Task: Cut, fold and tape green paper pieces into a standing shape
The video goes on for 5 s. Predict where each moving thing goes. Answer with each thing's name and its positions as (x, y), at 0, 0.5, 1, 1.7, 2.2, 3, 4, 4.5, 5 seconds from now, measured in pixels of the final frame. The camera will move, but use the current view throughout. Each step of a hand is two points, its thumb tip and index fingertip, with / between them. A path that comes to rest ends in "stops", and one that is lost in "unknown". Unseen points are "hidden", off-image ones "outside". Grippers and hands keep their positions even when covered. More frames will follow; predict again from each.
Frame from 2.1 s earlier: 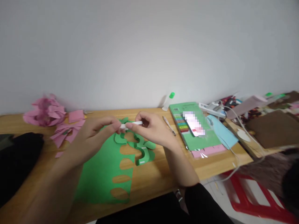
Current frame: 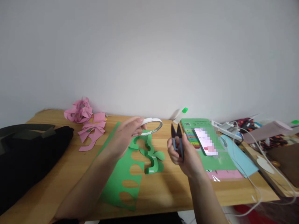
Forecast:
white tape roll: (150, 126) (157, 129) (160, 133) (159, 135) (159, 135) (91, 128) (92, 132) (96, 133) (96, 133)
blue thread snips: (177, 140) (164, 150) (167, 156) (167, 156) (166, 156) hidden (174, 144) (174, 146) (172, 144)
left hand: (143, 117)/(144, 129) (148, 123)/(149, 135) (151, 127)/(150, 137) (156, 130)/(148, 143) (157, 130)/(149, 142) (98, 132)/(92, 130) (99, 138)/(94, 133) (121, 151)/(119, 142) (155, 162)/(152, 151)
right hand: (179, 131)/(167, 144) (167, 138)/(159, 157) (167, 139)/(165, 162) (171, 142)/(160, 161) (170, 142)/(162, 161) (177, 141)/(178, 149) (172, 145)/(174, 149) (172, 148)/(173, 147) (158, 164)/(158, 165)

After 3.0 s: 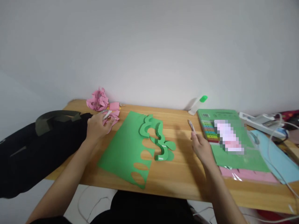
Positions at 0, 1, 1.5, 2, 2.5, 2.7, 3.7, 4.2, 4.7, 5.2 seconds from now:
white tape roll: (107, 115) (108, 119) (110, 119) (110, 119) (111, 116) (108, 117) (114, 120) (112, 112) (109, 104) (114, 107)
small white tape piece: hidden hidden hidden (166, 152) (179, 142) (184, 139) stops
left hand: (113, 119)/(108, 117) (114, 124)/(110, 120) (131, 136)/(131, 129) (164, 150)/(162, 140) (125, 124)/(123, 125) (114, 120)/(110, 123) (117, 119)/(115, 120) (114, 118)/(116, 119) (111, 108)/(107, 108) (116, 112)/(112, 113)
right hand: (190, 132)/(191, 141) (185, 137)/(187, 141) (184, 140)/(186, 139) (167, 152)/(167, 154) (182, 143)/(181, 145) (186, 140)/(186, 143) (185, 141)/(184, 144) stops

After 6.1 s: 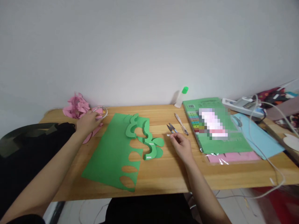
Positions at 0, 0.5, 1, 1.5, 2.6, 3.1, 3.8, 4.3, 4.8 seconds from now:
green paper leaf: (158, 142) (158, 142) (158, 142) (158, 142) (158, 142) (163, 155) (172, 178) (174, 156) (154, 135)
small white tape piece: (169, 135) (168, 135) (165, 139) (161, 143) (154, 157) (152, 155) (147, 136) stops
left hand: (102, 119)/(99, 116) (98, 122)/(91, 117) (142, 140)/(143, 137) (150, 143)/(151, 144) (154, 156)/(150, 162) (151, 153)/(148, 158) (150, 153)/(149, 137) (149, 153)/(148, 137) (147, 151)/(146, 137)
right hand: (170, 136)/(170, 139) (170, 135)/(170, 139) (166, 138)/(168, 137) (162, 141)/(164, 140) (156, 153)/(163, 152) (155, 153)/(162, 152) (174, 196)/(172, 172) (175, 158)/(175, 161) (153, 135)/(155, 131)

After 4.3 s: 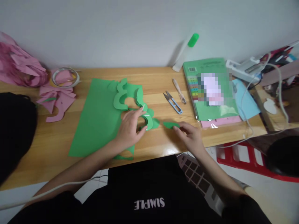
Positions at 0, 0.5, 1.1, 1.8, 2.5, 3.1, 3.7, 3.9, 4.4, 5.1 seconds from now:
green paper leaf: (171, 126) (149, 105) (146, 105) (143, 105) (139, 96) (139, 97) (139, 99) (139, 99) (139, 99) (142, 109)
left hand: (145, 125)/(144, 109) (143, 123)/(141, 108) (144, 125)/(142, 107) (144, 128)/(139, 104) (144, 126)/(141, 106) (143, 126)/(141, 106) (144, 126)/(141, 108) (144, 127)/(142, 108) (144, 126)/(142, 109) (145, 128)/(145, 110)
right hand: (174, 128)/(173, 130) (150, 106)/(151, 102) (151, 110)/(150, 110) (148, 119)/(145, 118) (146, 119)/(147, 118) (160, 104)/(165, 104) (190, 79)/(187, 81) (182, 80)/(180, 83) (193, 81)/(190, 79) (171, 82)/(168, 81)

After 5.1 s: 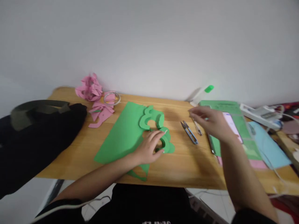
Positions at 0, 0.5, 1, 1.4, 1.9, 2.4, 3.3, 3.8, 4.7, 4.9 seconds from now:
green paper leaf: (163, 131) (164, 129) (158, 124) (156, 124) stops
small white tape piece: (166, 132) (166, 135) (170, 134) (164, 138) (163, 138) (164, 137) (163, 138) (163, 142) (162, 136) (161, 137)
left hand: (163, 149)/(166, 133) (162, 147)/(167, 136) (164, 150)/(162, 137) (163, 151)/(161, 135) stops
right hand: (192, 115)/(189, 114) (169, 134)/(167, 135) (170, 133)/(172, 136) (163, 136)/(166, 140) (162, 136)/(165, 140) (163, 135)/(166, 139) (163, 136)/(165, 139) (165, 143)/(164, 144) (163, 134)/(164, 138) (163, 135)/(163, 139)

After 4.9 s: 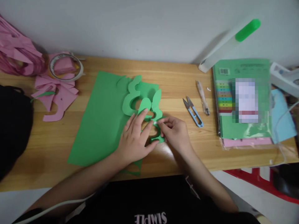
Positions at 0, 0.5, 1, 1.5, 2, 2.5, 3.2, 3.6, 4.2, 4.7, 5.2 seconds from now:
green paper leaf: (145, 105) (148, 105) (146, 105) (146, 105) (146, 105) (146, 105) (146, 104) (146, 105) (163, 121) (177, 123) (164, 122)
left hand: (156, 138)/(153, 122) (156, 138)/(155, 124) (157, 138)/(152, 122) (157, 138)/(152, 122) (157, 138)/(152, 122) (156, 138)/(152, 122) (156, 137)/(152, 122) (157, 138)/(152, 122) (159, 159)/(164, 147) (150, 134)/(155, 132) (157, 119)/(157, 115)
right hand: (157, 122)/(157, 125) (161, 119)/(167, 118) (158, 125)/(153, 124) (158, 124)/(156, 124) (158, 124)/(157, 124) (176, 115)/(179, 116) (159, 125)/(161, 126) (208, 90)/(213, 93) (177, 117)/(173, 115) (184, 123)/(181, 123) (171, 124)/(168, 122)

